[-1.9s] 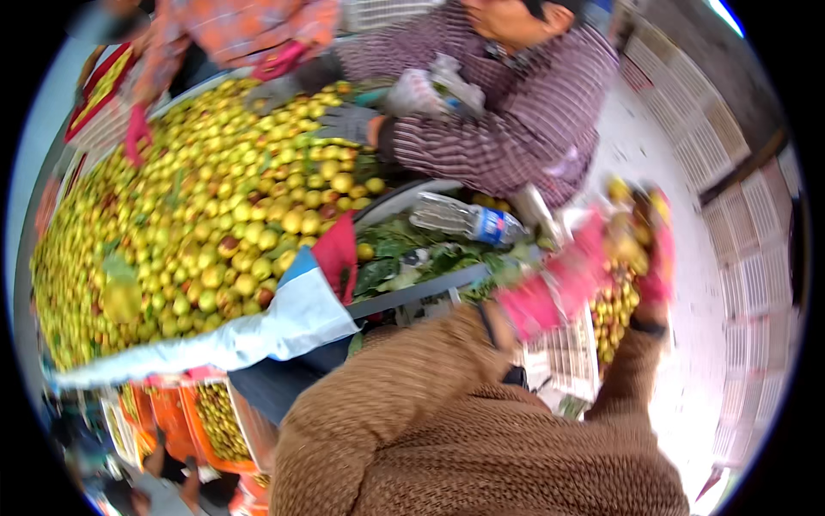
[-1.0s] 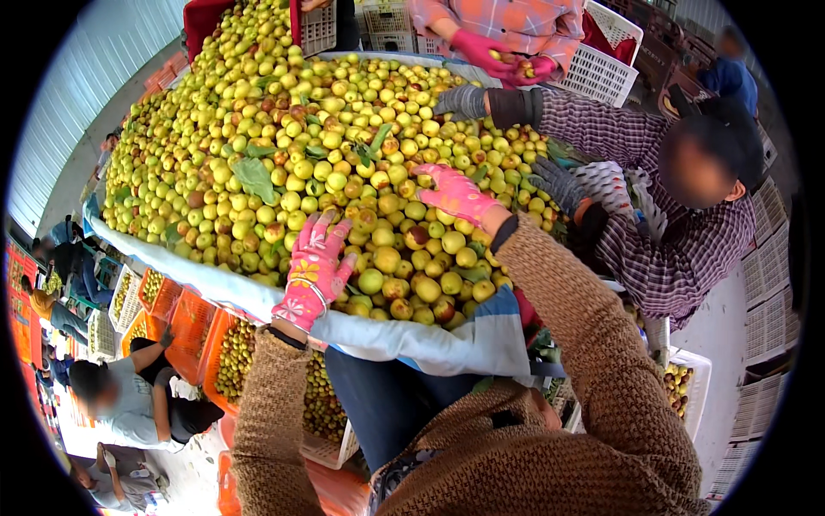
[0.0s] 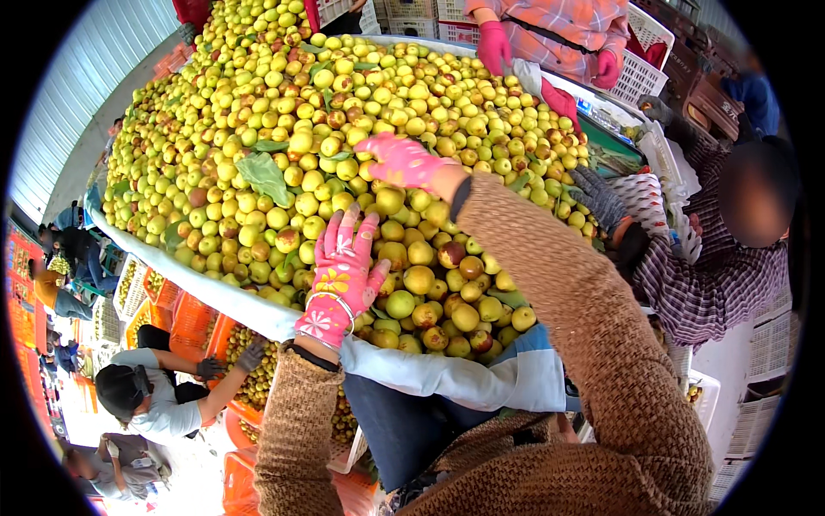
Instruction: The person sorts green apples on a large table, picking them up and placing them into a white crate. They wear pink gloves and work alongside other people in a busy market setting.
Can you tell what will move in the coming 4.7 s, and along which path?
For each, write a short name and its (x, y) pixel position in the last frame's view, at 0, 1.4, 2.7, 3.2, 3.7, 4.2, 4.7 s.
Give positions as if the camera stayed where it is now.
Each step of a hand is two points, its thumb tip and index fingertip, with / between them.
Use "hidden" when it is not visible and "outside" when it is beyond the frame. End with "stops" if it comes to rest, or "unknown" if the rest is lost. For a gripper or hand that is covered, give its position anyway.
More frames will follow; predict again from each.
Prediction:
handful of yellow-green apples: hidden (506, 229) hidden hidden hidden (537, 199) hidden
left hand: (381, 265)/(372, 215) (373, 259)/(376, 214) (399, 265)/(397, 220) (409, 231)/(403, 202) (429, 279)/(428, 242) (407, 237)/(398, 229) (415, 199)/(410, 182)
right hand: (373, 170)/(355, 148) (522, 202)/(493, 199) (449, 181)/(452, 171) (458, 197)/(451, 189) (460, 260)/(437, 240) (532, 176)/(514, 163) (479, 184)/(475, 167)

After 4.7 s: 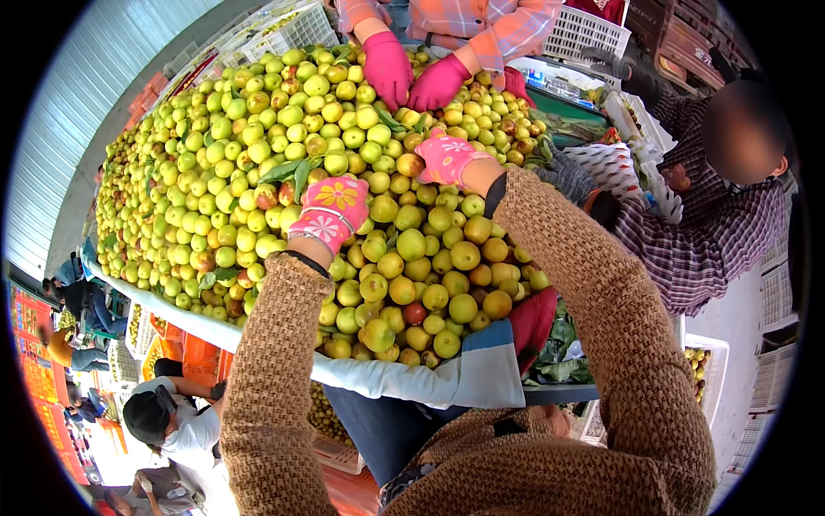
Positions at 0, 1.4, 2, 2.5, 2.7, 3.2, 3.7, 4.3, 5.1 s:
handful of yellow-green apples: hidden (446, 223) (680, 311) hidden hidden hidden hidden hidden hidden
small handful of green apples: hidden (335, 236) (623, 330) hidden hidden hidden hidden hidden hidden
left hand: (363, 207)/(357, 191) (347, 247)/(331, 222) (639, 321)/(640, 304) (600, 423)/(607, 398) (516, 396)/(531, 373) (315, 260)/(303, 232) (348, 285)/(330, 255) (274, 281)/(264, 260) (300, 274)/(288, 253)
right hand: (427, 180)/(423, 163) (440, 191)/(421, 198) (700, 294)/(675, 275) (719, 359)/(718, 343) (657, 309)/(646, 290) (372, 240)/(373, 224) (319, 241)/(309, 226) (302, 250)/(294, 213) (322, 266)/(301, 246)

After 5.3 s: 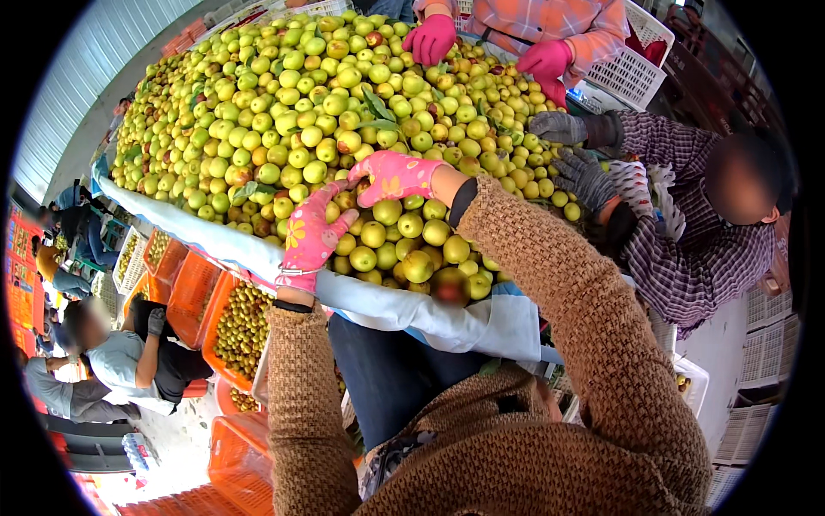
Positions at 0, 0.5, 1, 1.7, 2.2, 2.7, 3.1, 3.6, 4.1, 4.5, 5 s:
handful of yellow-green apples: hidden (450, 143) hidden hidden (509, 168) (510, 185) (509, 183) (493, 183) (476, 200) (601, 195) hidden
pair of yellow-green apples: hidden (296, 198) (283, 212) (304, 217) (304, 219) (307, 218) (307, 218) (305, 220) (306, 220) (313, 218) (313, 225)
left hand: (352, 211)/(344, 186) (282, 192)/(292, 172) (277, 198)/(279, 175) (298, 194)/(307, 184) (299, 193)/(309, 184) (301, 193)/(310, 184) (303, 193)/(311, 183) (302, 193)/(310, 183) (302, 193)/(312, 182) (308, 191)/(317, 180) (292, 201)/(308, 188)
right hand: (363, 205)/(354, 188) (446, 118)/(427, 117) (376, 207)/(378, 201) (448, 133)/(443, 111) (470, 151)/(466, 132) (466, 178)/(459, 164) (466, 171)/(457, 159) (453, 187)/(444, 178) (437, 219)/(429, 208) (605, 174)/(589, 165) (697, 372)/(701, 360)

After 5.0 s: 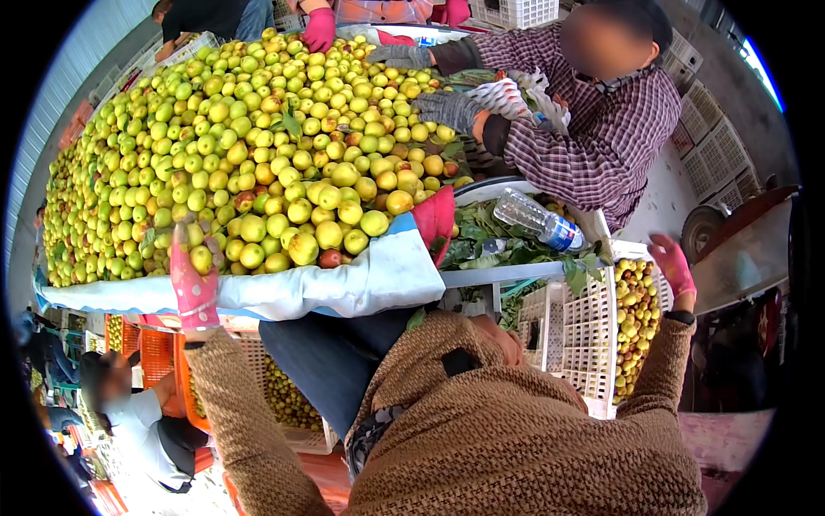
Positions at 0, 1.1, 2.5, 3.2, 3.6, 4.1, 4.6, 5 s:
small handful of green apples: hidden hidden (358, 147) (341, 237) hidden hidden hidden hidden
narrow green leaf: hidden hidden (345, 121) (307, 208) (345, 231) stops
left hand: (173, 234)/(185, 219) (277, 263)/(276, 241) (225, 270)/(220, 249) (315, 247)/(302, 215) (247, 390)/(244, 382) (347, 466)/(338, 460) (344, 451)/(336, 446) (304, 434)/(298, 428)
right hand: (644, 244)/(643, 232) (422, 225)/(408, 218) (334, 127)/(333, 119) (300, 236)/(280, 207) (321, 125)/(321, 116) (328, 145)/(328, 134) (311, 169)/(303, 146) (316, 192)/(299, 177)

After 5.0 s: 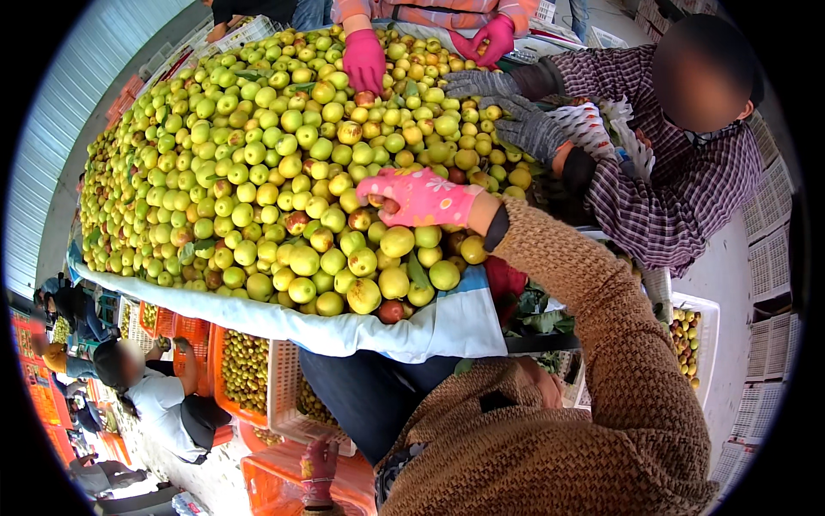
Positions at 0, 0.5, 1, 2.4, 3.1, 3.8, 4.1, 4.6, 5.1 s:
red-blemished apple: (389, 206) (509, 171) hidden hidden hidden hidden hidden hidden hidden
handful of small yellow apples: hidden hidden hidden (437, 226) (367, 136) (471, 193) (477, 213) (509, 213) hidden
left hand: (335, 442)/(329, 434) (339, 364)/(329, 333) (404, 291)/(388, 249) (402, 268)/(401, 239) (406, 264)/(402, 239) (399, 257)/(400, 237) (390, 260)/(392, 241) (377, 290)/(383, 274) (378, 288)/(381, 276)
right hand: (390, 217)/(371, 198) (503, 173)/(492, 159) (428, 162)/(431, 153) (435, 245)/(433, 228) (358, 158)/(354, 136) (472, 212)/(465, 198) (471, 242)/(456, 228) (510, 234)/(502, 221) (707, 268)/(708, 267)

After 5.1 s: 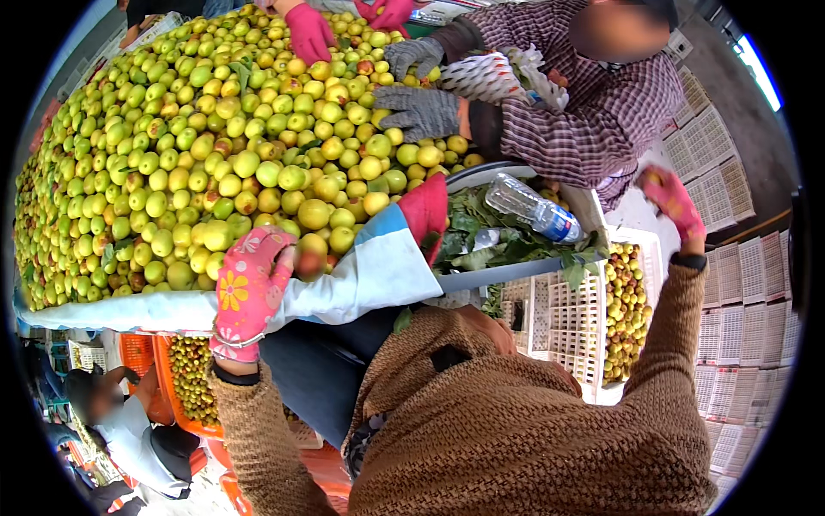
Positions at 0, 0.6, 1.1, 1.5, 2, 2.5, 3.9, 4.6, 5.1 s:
handful of yellow-green apples: hidden hidden hidden hidden (269, 196) hidden hidden hidden (281, 129)
left hand: (289, 252)/(290, 239) (277, 272)/(277, 261) (277, 264)/(270, 257) (279, 263)/(272, 259) (278, 262)/(272, 259) (282, 260)/(275, 255) (277, 257)/(274, 253) outside/(538, 482) outside
right hand: (638, 183)/(639, 184) (376, 196)/(362, 184) (365, 176)/(359, 168) (375, 182)/(373, 180) (275, 205)/(241, 181) (379, 158)/(359, 134) (327, 165)/(326, 144) (274, 142)/(254, 134) (245, 117)/(254, 130)

